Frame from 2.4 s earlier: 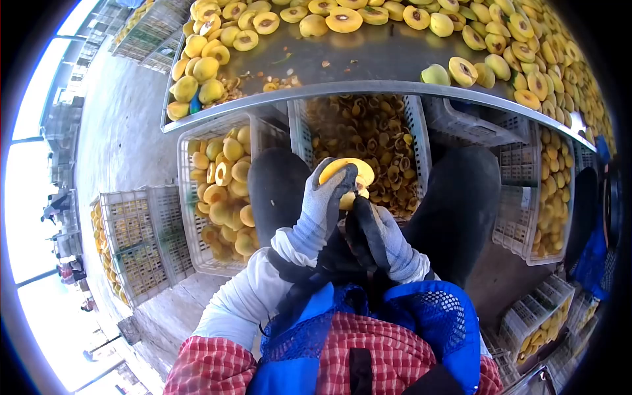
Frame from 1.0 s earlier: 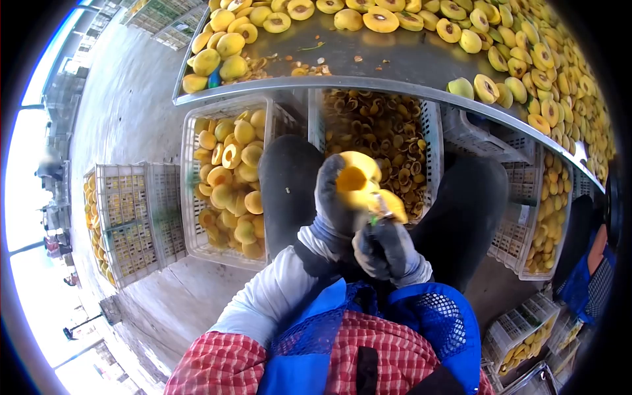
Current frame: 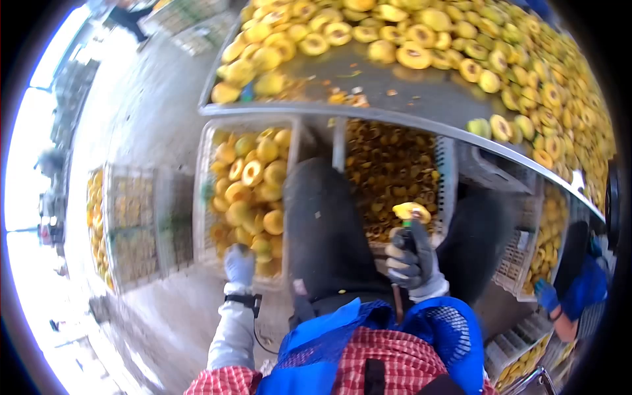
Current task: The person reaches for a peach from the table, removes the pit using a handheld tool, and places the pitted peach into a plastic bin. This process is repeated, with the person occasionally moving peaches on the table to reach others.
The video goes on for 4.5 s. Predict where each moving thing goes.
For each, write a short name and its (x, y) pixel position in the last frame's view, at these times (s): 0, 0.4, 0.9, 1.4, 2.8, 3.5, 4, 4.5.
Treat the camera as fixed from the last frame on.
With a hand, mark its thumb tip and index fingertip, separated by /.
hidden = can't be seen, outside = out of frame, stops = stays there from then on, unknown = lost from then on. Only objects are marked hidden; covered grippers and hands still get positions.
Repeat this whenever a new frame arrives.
pitting tool with metal loop and green collar: (407, 225) (432, 201) (457, 191) (502, 200) (431, 228) (380, 227) (418, 210) (447, 176)
yellow peach half: (501, 128) (501, 128) (460, 105) (385, 76) (354, 84) (354, 84) (354, 84) (394, 93)
yellow peach half: (515, 132) (515, 132) (489, 123) (447, 112) (426, 112) stops
yellow peach half: (524, 126) (524, 126) (498, 111) (446, 89) (424, 207) (373, 209) (246, 193) hidden
left hand: (250, 251)/(243, 249) (491, 134)/(494, 107) (511, 125)/(519, 113) (468, 107)/(456, 78) (445, 198)/(440, 184) (371, 211)/(366, 192) (255, 196)/(236, 186) (406, 93)/(397, 77)
right hand: (416, 225)/(400, 248) (439, 206)/(420, 226) (456, 196)/(446, 203) (507, 207)/(485, 213) (440, 227)/(418, 255) (375, 241)/(384, 219) (406, 219)/(405, 216) (440, 183)/(432, 181)

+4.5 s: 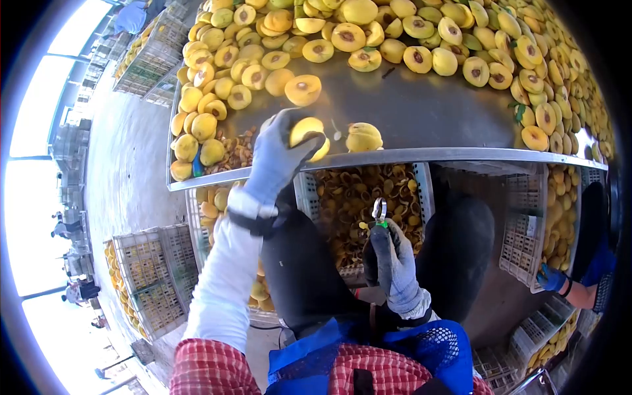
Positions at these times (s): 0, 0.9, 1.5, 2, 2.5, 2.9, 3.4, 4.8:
pitting tool with metal loop and green collar: (381, 223) (347, 291) (348, 268) (372, 231) (350, 270) (346, 296) (355, 288) (359, 267)
greenish peach half: (260, 145) (260, 145) (260, 145) (306, 164) (341, 258) (347, 269) (229, 257) hidden
yellow peach half: (309, 138) (353, 272) hidden hidden hidden hidden hidden hidden
yellow peach half: (363, 138) (363, 138) (363, 138) (363, 138) (363, 138) (363, 138) (363, 138) (349, 260)
left hand: (318, 137)/(306, 119) (340, 266)/(355, 248) (230, 224)/(211, 211) (302, 164)/(307, 143) (332, 254)/(342, 234) (348, 267)/(357, 255) (230, 255)/(229, 250) (345, 254)/(354, 234)
right hand: (371, 235)/(364, 233) (357, 291)/(330, 316) (359, 263)/(342, 292) (373, 238)/(359, 253) (347, 281)/(342, 272) (353, 294)/(337, 322) (366, 278)/(350, 311) (352, 282)/(354, 265)

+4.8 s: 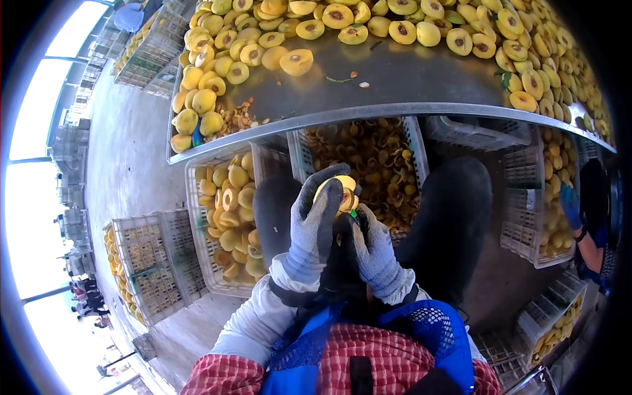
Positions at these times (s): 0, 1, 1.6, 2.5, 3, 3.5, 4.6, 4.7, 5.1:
pitting tool with metal loop and green collar: (353, 213) (335, 214) (347, 198) (372, 177) (349, 223) (347, 240) (358, 180) (353, 182) (347, 188)
yellow peach half: (339, 195) (310, 227) hidden hidden hidden hidden hidden hidden hidden
large orange-yellow peach half: (296, 62) (296, 62) (296, 62) (341, 174) (336, 205) (351, 215) hidden hidden hidden
orange-yellow peach half: (275, 57) (275, 57) (275, 57) (275, 57) (275, 57) (275, 57) (279, 68) (279, 82) (318, 173)
left hand: (334, 183)/(343, 169) (314, 224)/(312, 209) (273, 98)/(263, 94) (333, 162)/(333, 143) (335, 197)/(334, 174) (336, 201)/(351, 188) (284, 78)/(276, 55) (285, 87)/(271, 66) (285, 154)/(312, 146)
right hand: (346, 229)/(347, 213) (325, 232)/(331, 221) (337, 213)/(336, 210) (359, 188)/(360, 189) (339, 233)/(342, 232) (358, 226)/(345, 262) (358, 183)/(345, 204) (352, 186)/(343, 206) (347, 205)/(343, 190)

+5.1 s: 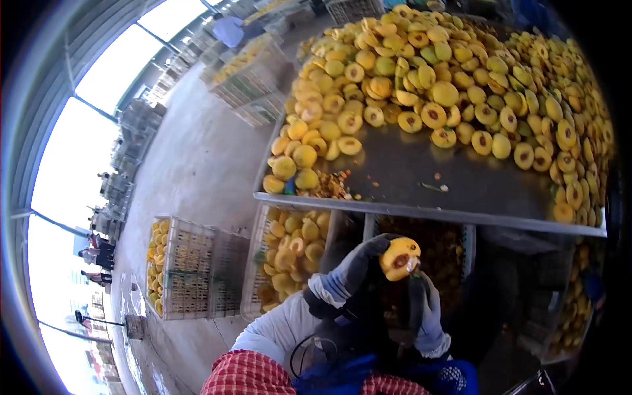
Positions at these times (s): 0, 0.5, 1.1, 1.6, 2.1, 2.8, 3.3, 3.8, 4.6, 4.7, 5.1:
pitting tool with metal loop and green collar: (416, 275) (401, 300) (407, 304) (419, 273) (412, 276) (395, 314) (400, 295) (409, 263) (425, 279) (423, 286) (409, 311)
orange-yellow peach half: (400, 259) (398, 286) (319, 273) hidden hidden hidden hidden hidden hidden hidden hidden
yellow peach half: (349, 146) (349, 146) (349, 146) (355, 144) (407, 261) (405, 297) hidden hidden hidden hidden hidden
large yellow peach half: (349, 122) (349, 122) (349, 122) (349, 122) (349, 122) (349, 122) (349, 122) (372, 134) (397, 278) (397, 283) (396, 287)
yellow peach half: hidden hidden hidden hidden hidden hidden hidden (353, 151) (370, 174) stops
left hand: (385, 240)/(402, 237) (395, 276)/(402, 270) (320, 268)/(318, 258) (361, 150)/(348, 134) (406, 246)/(413, 239) (395, 281)/(409, 281) (303, 238)/(297, 230) (377, 136)/(366, 122) (409, 267)/(403, 268) (408, 271)/(403, 274) (403, 275)/(402, 275)
right hand: (414, 288)/(411, 275) (397, 307)/(394, 301) (416, 301)/(399, 320) (426, 274)/(406, 287) (406, 281)/(404, 277) (404, 308)/(387, 335) (409, 291)/(395, 314) (412, 265)/(396, 280) (411, 290)/(421, 268) (410, 295)/(420, 274) (400, 308)/(409, 299)

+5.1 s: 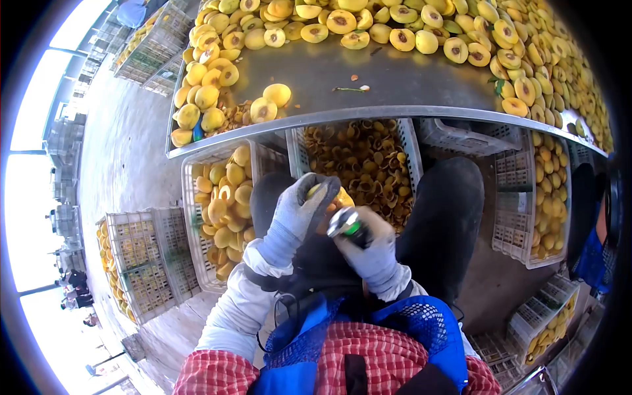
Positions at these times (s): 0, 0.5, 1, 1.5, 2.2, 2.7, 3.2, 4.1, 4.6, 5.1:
pitting tool with metal loop and green collar: (352, 227) (350, 221) (342, 226) (343, 230) (331, 238) (336, 199) (345, 189) (339, 217) (355, 178) (352, 199)
large yellow peach half: (330, 202) (325, 206) (334, 210) (335, 210) (217, 221) hidden hidden hidden hidden hidden
yellow peach half: (263, 111) (263, 111) (263, 111) (263, 111) (263, 111) (277, 106) (333, 173) hidden hidden hidden
yellow peach half: (276, 95) (276, 95) (276, 95) (276, 95) (276, 95) (276, 95) (276, 95) (276, 95) (306, 88) (336, 185)
left hand: (332, 185)/(333, 187) (306, 197)/(325, 190) (327, 203)/(335, 189) (334, 201)/(341, 181) (227, 223)/(209, 214) (282, 104)/(267, 96) (320, 160)/(330, 152) (230, 190)/(220, 184) (318, 88)/(303, 79) (334, 163)/(343, 159)
right hand: (340, 227)/(348, 212) (343, 233)/(354, 219) (347, 244)/(337, 244) (350, 227)/(335, 260) (344, 228)/(326, 263) (345, 196)/(323, 213) (342, 201)/(341, 194) (350, 208)/(330, 240) (364, 178)/(343, 202) (348, 210)/(342, 197)

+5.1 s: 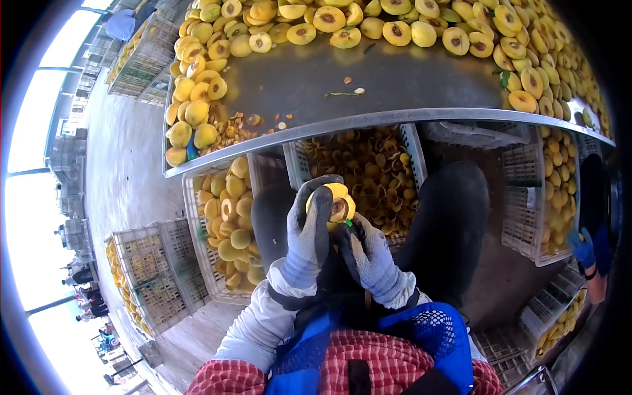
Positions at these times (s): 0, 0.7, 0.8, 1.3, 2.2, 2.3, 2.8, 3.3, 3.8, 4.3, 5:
pitting tool with metal loop and green collar: (349, 222) (351, 244) (349, 247) (333, 255) (331, 196) (331, 197) (353, 190) (354, 212) (339, 244) (337, 256) (324, 269)
yellow peach half: (333, 204) (332, 229) (331, 232) (289, 238) hidden hidden hidden hidden hidden hidden hidden
orange-yellow peach half: hidden hidden hidden hidden hidden hidden (313, 169) (323, 225) (309, 241) (317, 247) (325, 245)
large orange-yellow peach half: hidden hidden hidden hidden (218, 62) (235, 60) (377, 53) stops
large yellow peach half: hidden hidden hidden hidden (236, 79) (254, 81) (323, 81) stops
left hand: (325, 191)/(336, 182) (324, 225)/(331, 205) (322, 229)/(333, 208) (276, 236)/(286, 226) (222, 74)/(210, 73) (245, 82)/(232, 71) (307, 142)/(315, 132) (317, 215)/(310, 199) (287, 236)/(302, 213) (318, 238)/(325, 224) (303, 235)/(328, 230)
right hand: (344, 235)/(338, 220) (344, 252)/(335, 246) (341, 256)/(332, 252) (348, 246)/(334, 283) (332, 198)/(322, 217) (332, 199)/(323, 218) (335, 211)/(352, 173) (358, 224)/(336, 234) (332, 260)/(340, 245) (332, 268)/(331, 258) (336, 258)/(326, 294)

